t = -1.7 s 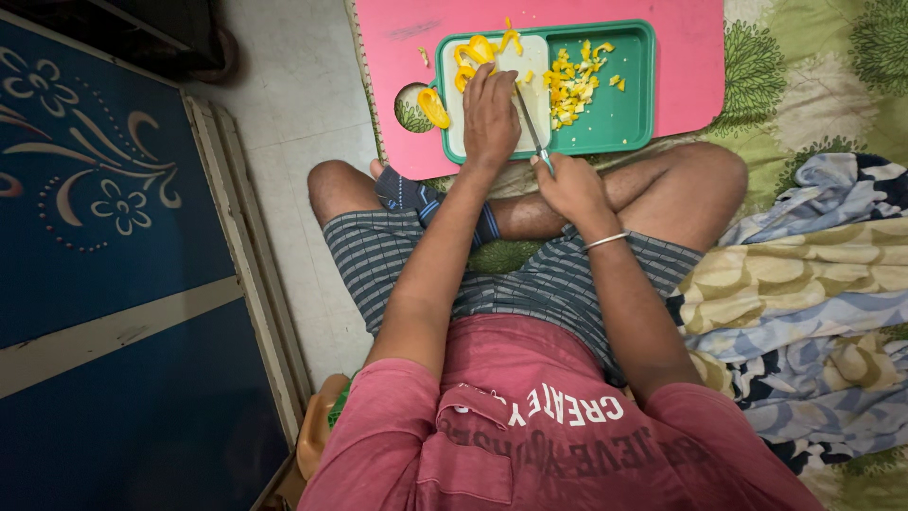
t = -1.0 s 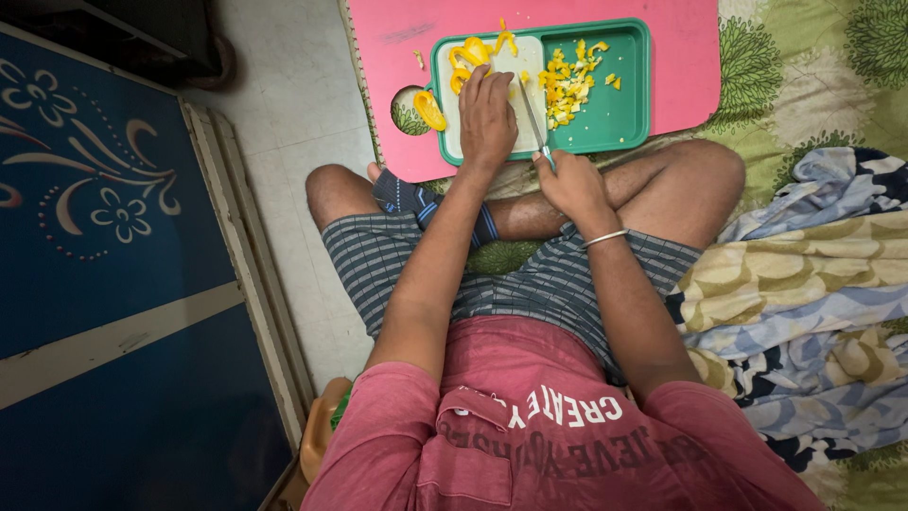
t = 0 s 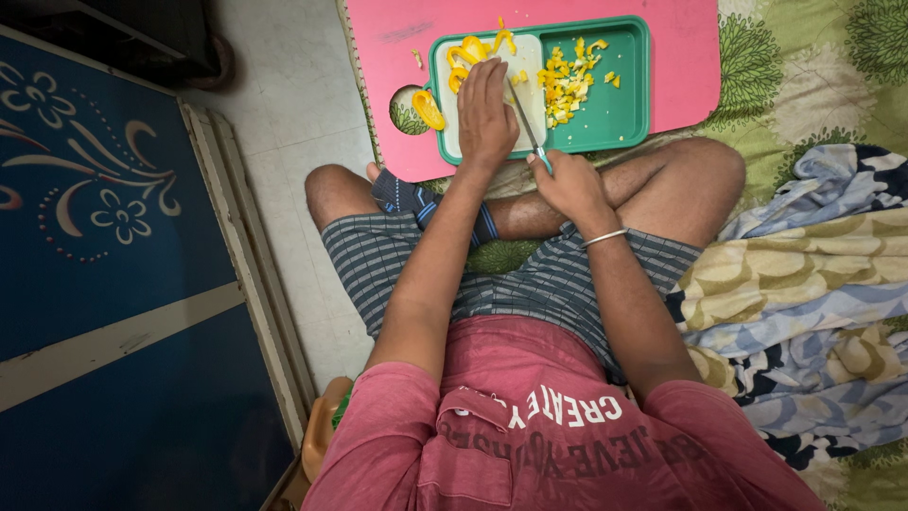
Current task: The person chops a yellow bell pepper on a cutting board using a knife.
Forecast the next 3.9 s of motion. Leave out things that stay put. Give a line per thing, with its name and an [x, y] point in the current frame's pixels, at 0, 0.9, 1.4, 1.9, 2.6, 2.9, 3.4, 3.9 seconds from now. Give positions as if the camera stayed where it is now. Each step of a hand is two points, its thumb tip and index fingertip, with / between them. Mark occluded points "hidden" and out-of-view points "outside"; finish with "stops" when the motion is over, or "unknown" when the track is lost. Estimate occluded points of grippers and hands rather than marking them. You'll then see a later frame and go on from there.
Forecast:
knife with teal handle: [528, 129] [563, 122] [596, 105] [572, 105] [567, 108] [562, 108] [539, 120] [536, 119]
thin yellow pepper strip: [504, 40] [504, 40] [504, 40] [504, 40] [511, 54] [520, 74] [513, 80] [511, 79]
left hand: [501, 105]/[501, 63] [497, 110]/[500, 67] [499, 108]/[502, 67] [510, 103]/[499, 65] [497, 55]/[506, 43] [513, 86]/[511, 74] [519, 104]/[520, 76] [520, 102]/[519, 75]
right hand: [530, 157]/[547, 174] [556, 140]/[566, 158] [589, 119]/[589, 141] [566, 128]/[577, 147] [563, 130]/[572, 144] [558, 129]/[567, 144] [542, 138]/[549, 147] [537, 138]/[548, 152]

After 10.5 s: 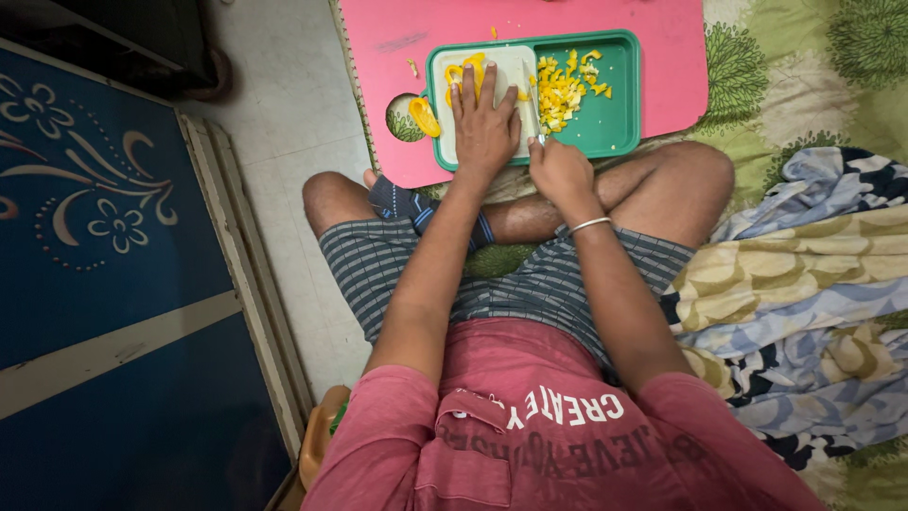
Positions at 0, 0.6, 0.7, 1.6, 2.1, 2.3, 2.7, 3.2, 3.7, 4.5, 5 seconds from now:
knife with teal handle: [538, 124] [538, 124] [538, 124] [539, 122] [536, 122] [536, 123] [539, 137] [544, 146] [540, 128] [550, 132] [540, 134]
right hand: [532, 139]/[544, 156] [534, 140]/[545, 157] [533, 138]/[546, 157] [533, 136]/[546, 155] [532, 138]/[545, 154] [533, 139]/[544, 153] [537, 154]/[550, 172] [541, 162]/[555, 182] [537, 142]/[549, 159] [544, 148]/[558, 168] [537, 150]/[552, 168]

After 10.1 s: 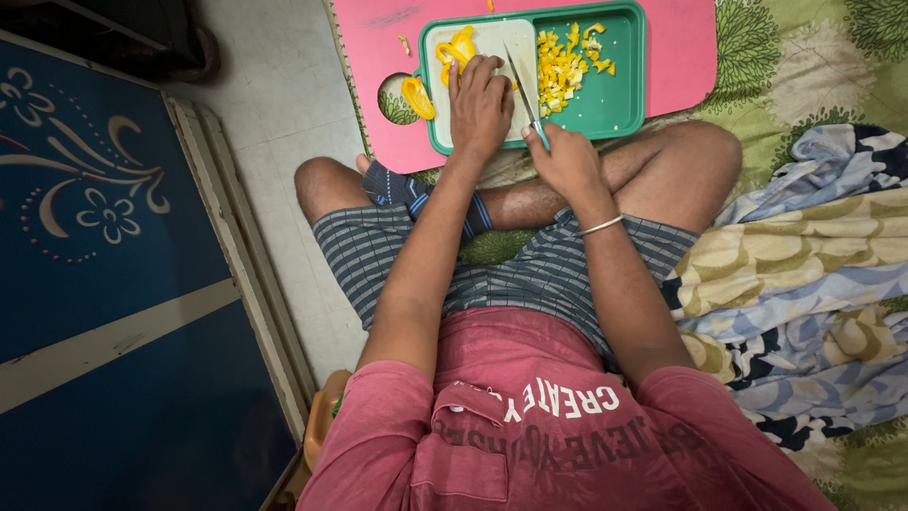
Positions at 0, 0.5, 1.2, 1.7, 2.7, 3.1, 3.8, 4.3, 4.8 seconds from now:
knife with teal handle: [529, 111] [528, 118] [535, 126] [535, 117] [544, 118] [551, 107] stops
bunch of yellow pepper slices: [455, 50] [455, 50] [455, 50] [455, 50] [455, 50] [464, 50] [489, 54] stops
left hand: [508, 91]/[504, 86] [508, 90]/[507, 86] [509, 88]/[505, 85] [496, 93]/[503, 61] [495, 93]/[503, 56] [486, 89]/[476, 60] [498, 93]/[496, 73] [490, 88]/[488, 55] [493, 86]/[489, 50]
right hand: [526, 129]/[545, 144] [525, 133]/[540, 148] [534, 145]/[549, 160] [530, 136]/[546, 152] [545, 130]/[539, 150] [550, 118]/[544, 140] [544, 118]/[543, 142] stops

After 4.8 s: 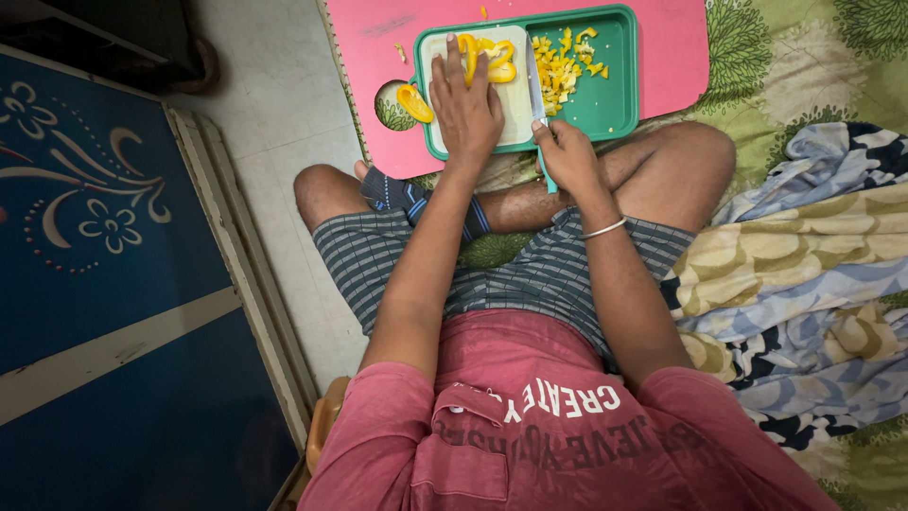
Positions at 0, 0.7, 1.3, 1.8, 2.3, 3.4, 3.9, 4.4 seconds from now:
knife with teal handle: [539, 109] [519, 125] [525, 137] [552, 106] [515, 57] [536, 54] [530, 109] [528, 111]
bunch of yellow pepper slices: [487, 58] [485, 57] [486, 60] [496, 65] [484, 50] [476, 42] stops
left hand: [488, 89]/[483, 54] [496, 82]/[489, 71] [499, 90]/[498, 74] [495, 98]/[502, 84] [489, 93]/[493, 69] [508, 95]/[507, 88] [501, 90]/[500, 87] [499, 89]/[498, 89]
right hand: [536, 123]/[538, 145] [514, 141]/[532, 147] [534, 158]/[552, 168] [553, 128]/[569, 146] [516, 85]/[530, 80] [526, 79]/[533, 98] [529, 133]/[544, 141] [528, 135]/[543, 141]

